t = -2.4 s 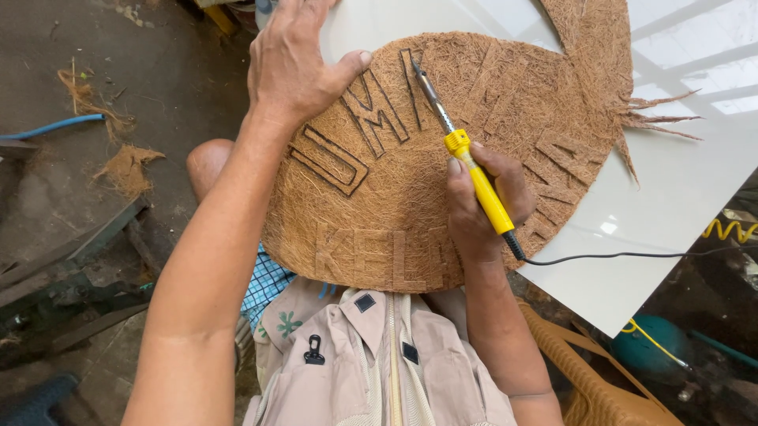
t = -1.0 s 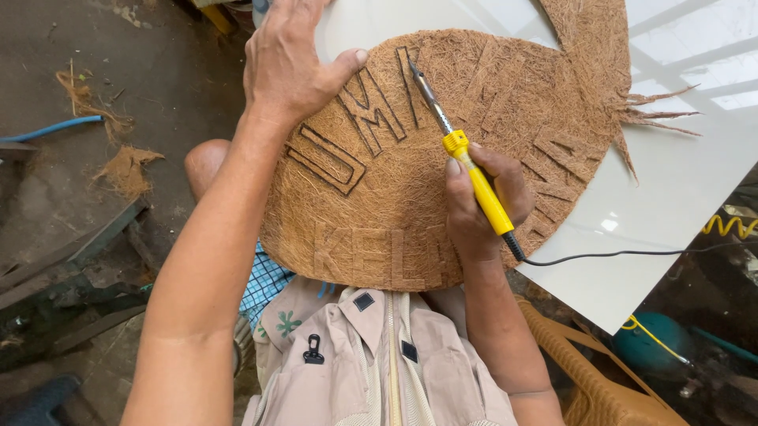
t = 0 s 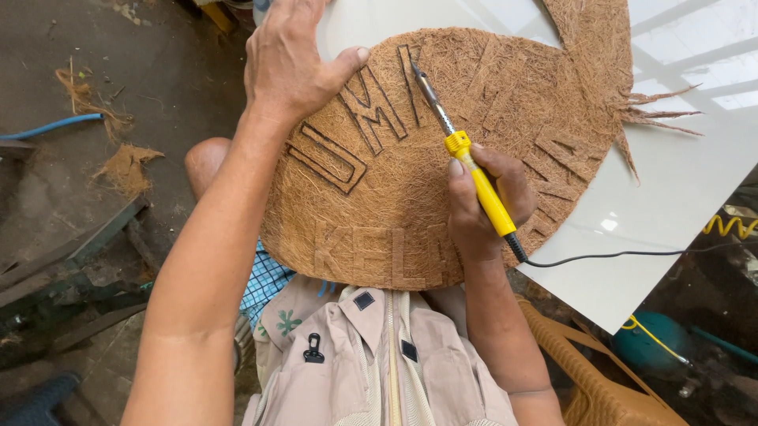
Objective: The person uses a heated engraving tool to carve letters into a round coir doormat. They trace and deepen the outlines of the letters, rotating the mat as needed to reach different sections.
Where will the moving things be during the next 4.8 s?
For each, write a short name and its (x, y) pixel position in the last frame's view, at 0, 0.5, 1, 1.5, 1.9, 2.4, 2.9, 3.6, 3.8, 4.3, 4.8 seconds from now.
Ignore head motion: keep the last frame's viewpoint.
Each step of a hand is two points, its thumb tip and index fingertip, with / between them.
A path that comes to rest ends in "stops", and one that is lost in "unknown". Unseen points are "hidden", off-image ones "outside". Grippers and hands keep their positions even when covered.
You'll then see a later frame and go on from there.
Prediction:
yellow soldering iron: (468, 161) (468, 161) (468, 163) (467, 163) (468, 164) (469, 166) (468, 166) (468, 170) (469, 170) (614, 145) (507, 157)
right hand: (461, 161)/(476, 154) (461, 162)/(477, 155) (461, 164)/(478, 156) (461, 166)/(477, 158) (463, 166)/(478, 157) (464, 168)/(478, 159) (467, 171)/(479, 161) (466, 176)/(480, 164) (466, 176)/(481, 166) (609, 153)/(623, 132) (504, 152)/(516, 151)

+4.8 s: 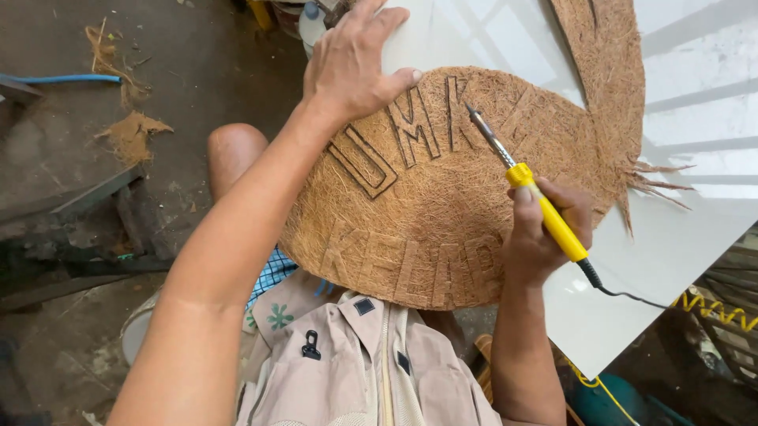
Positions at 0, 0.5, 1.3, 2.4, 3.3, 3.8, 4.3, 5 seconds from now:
yellow soldering iron: (533, 193) (521, 193) (507, 196) (577, 194) (739, 140) outside outside outside
coconut-shaped coir mat with letters: (458, 188) (458, 188) (458, 188) (458, 188) (458, 188) (451, 194) (444, 197) (417, 189)
left hand: (418, 72)/(402, 13) (418, 72)/(402, 13) (418, 71)/(403, 12) (419, 72)/(403, 10) (312, 157)/(284, 108) (321, 175)/(310, 134) (363, 140)/(375, 106) (336, 125)/(351, 99)
right hand: (531, 188)/(541, 189) (520, 188)/(531, 188) (504, 194)/(518, 194) (578, 191)/(587, 189) outside/(744, 135) outside outside outside

